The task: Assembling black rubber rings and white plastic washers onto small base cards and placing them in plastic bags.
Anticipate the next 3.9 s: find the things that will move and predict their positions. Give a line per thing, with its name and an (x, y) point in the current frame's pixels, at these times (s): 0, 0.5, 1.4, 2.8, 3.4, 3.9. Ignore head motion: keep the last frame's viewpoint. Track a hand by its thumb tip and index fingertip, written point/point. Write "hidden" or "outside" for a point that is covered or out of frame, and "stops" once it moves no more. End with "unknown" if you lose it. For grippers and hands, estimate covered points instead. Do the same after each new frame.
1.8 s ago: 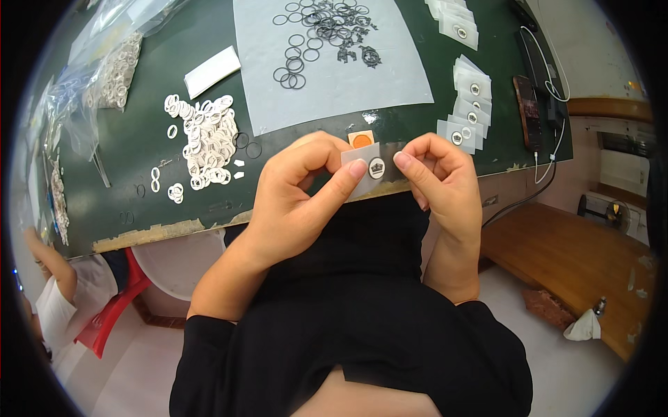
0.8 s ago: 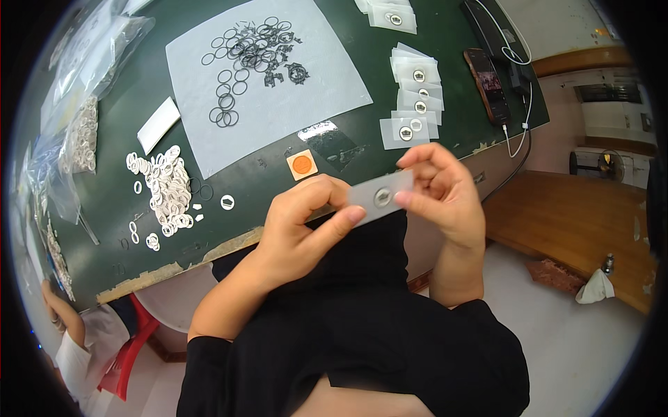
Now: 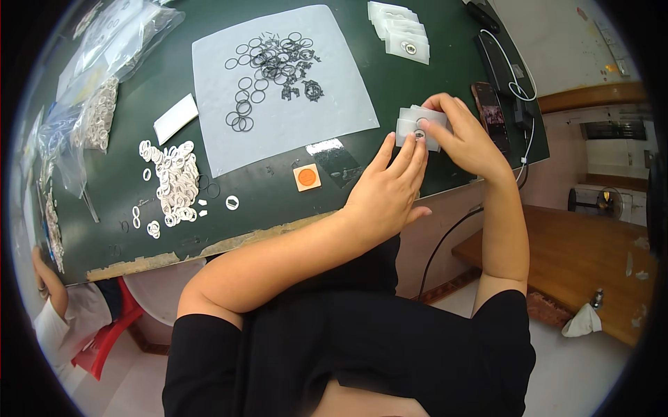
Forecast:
translucent sleeve with crown emblem: (417, 136) (416, 61) hidden hidden hidden hidden
stack of filled translucent sleeves: (422, 123) (416, 57) (402, 49) stops
left hand: (426, 211)/(421, 151) (404, 242)/(410, 190) (281, 158)/(269, 125) (289, 99)/(286, 91) (264, 148)/(257, 143) (262, 148)/(261, 138)
right hand: (428, 121)/(430, 114) (422, 64)/(414, 42) (322, 56)/(333, 57) (330, 157)/(313, 145) (338, 154)/(337, 144) (334, 158)/(333, 150)

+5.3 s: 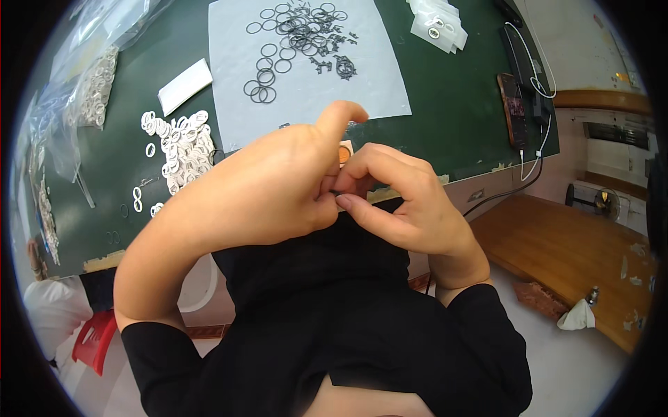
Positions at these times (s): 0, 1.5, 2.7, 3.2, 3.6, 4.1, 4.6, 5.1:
small black crown piece: (337, 194) hidden hidden hidden hidden hidden (337, 152) hidden
left hand: (322, 197)/(360, 119) (327, 192)/(342, 161) (328, 191)/(341, 162) (328, 190)/(345, 157) (328, 191)/(344, 156) (333, 194)/(347, 152) (328, 192)/(337, 158) (331, 192)/(345, 155)
right hand: (347, 202)/(346, 188) (352, 154)/(359, 158) (351, 152)/(363, 157) (349, 149)/(361, 145) (349, 148)/(361, 144) (356, 143)/(364, 138) (351, 145)/(360, 138) (351, 148)/(362, 141)

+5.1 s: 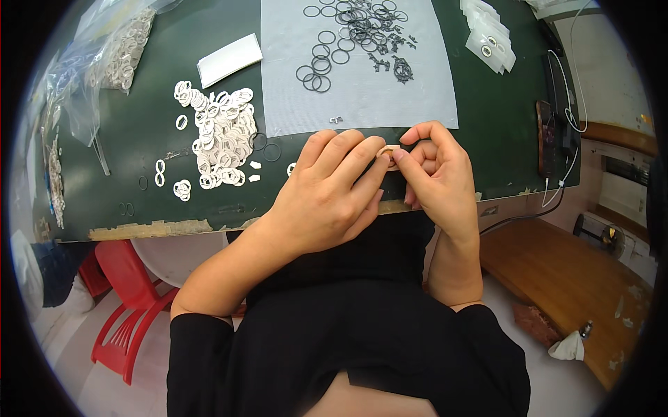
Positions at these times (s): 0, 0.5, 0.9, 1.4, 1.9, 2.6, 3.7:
left hand: (367, 192)/(390, 157) (367, 193)/(387, 160) (349, 184)/(364, 158) (264, 176)/(264, 164) (254, 145)/(249, 141) (260, 168)/(259, 158) (117, 189)/(110, 184)
right hand: (394, 152)/(404, 146) (395, 151)/(404, 144) (391, 151)/(401, 143) (401, 150)/(409, 142) (424, 152)/(428, 154) (419, 151)/(422, 153) (413, 145)/(417, 149)

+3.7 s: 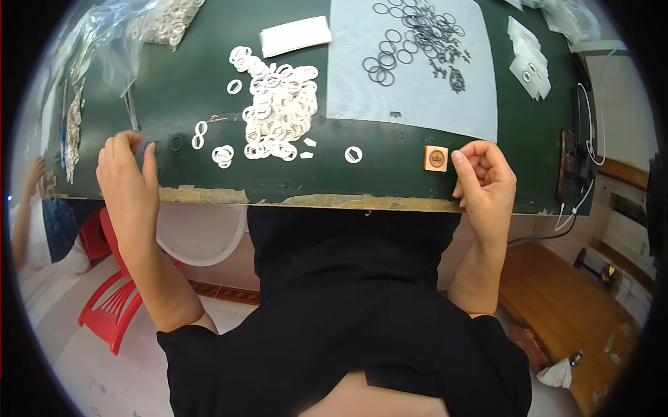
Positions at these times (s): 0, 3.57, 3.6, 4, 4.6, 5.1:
black rubber ring: hidden (409, 64) (405, 85) (402, 110) (397, 146) (397, 146)
left hand: (147, 146)/(139, 139) (385, 61)/(393, 53) (382, 79)/(392, 71) (377, 155)/(380, 145) (349, 144)/(352, 130) (359, 169)/(377, 153)
right hand: (455, 152)/(458, 156) (455, 56)/(460, 48) (451, 47)/(457, 41) (417, 21)/(433, 22) (421, 38)/(432, 37) (422, 130)/(417, 122)

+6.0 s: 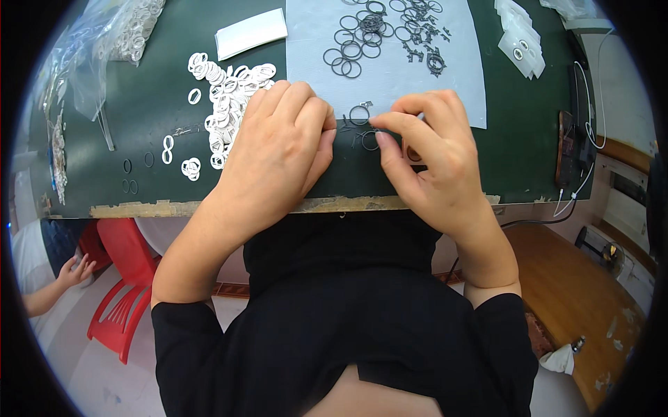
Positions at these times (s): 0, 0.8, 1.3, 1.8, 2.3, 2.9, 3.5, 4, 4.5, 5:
white plastic washer: (321, 158) (321, 158) (321, 158) (321, 158) (321, 158) (321, 158) (321, 158) (322, 158) (332, 169) (396, 198)
tiny black strip piece: (354, 132) (356, 142) (358, 136) (370, 133) (421, 158) (413, 157) stops
left hand: (325, 135)/(324, 124) (333, 140)/(340, 131) (333, 138)/(338, 128) (333, 140)/(339, 127) (376, 190)/(400, 169) (378, 186)/(405, 158) (381, 193)/(400, 165) (310, 171)/(313, 153) (317, 175)/(318, 168) (389, 208)/(393, 191)
right hand: (389, 139)/(381, 123) (369, 148)/(375, 139) (374, 146)/(378, 137) (379, 141)/(385, 135) (426, 158)/(430, 161) (419, 159)/(426, 160) (457, 167)/(463, 166) (422, 177)/(428, 180) (417, 187)/(422, 187) (417, 200)/(421, 199)

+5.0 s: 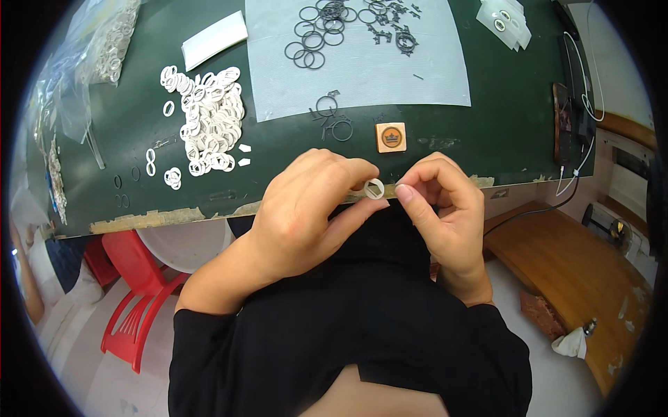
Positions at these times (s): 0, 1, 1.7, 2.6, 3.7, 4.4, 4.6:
white plastic washer: (374, 189) (393, 142) stops
empty translucent sleeve: hidden hidden hidden hidden (323, 99) (366, 200) (363, 205)
left hand: (371, 199)/(369, 181) (366, 175)/(372, 149) (370, 175)/(382, 148) (275, 106)/(279, 53) (303, 125)/(304, 44) (379, 185)/(346, 205) (372, 186)/(354, 209)
right hand: (399, 188)/(404, 187) (407, 140)/(410, 141) (403, 138)/(407, 139) (406, 137)/(413, 117) (377, 116)/(390, 85) (384, 181)/(376, 152) (381, 186)/(379, 166)

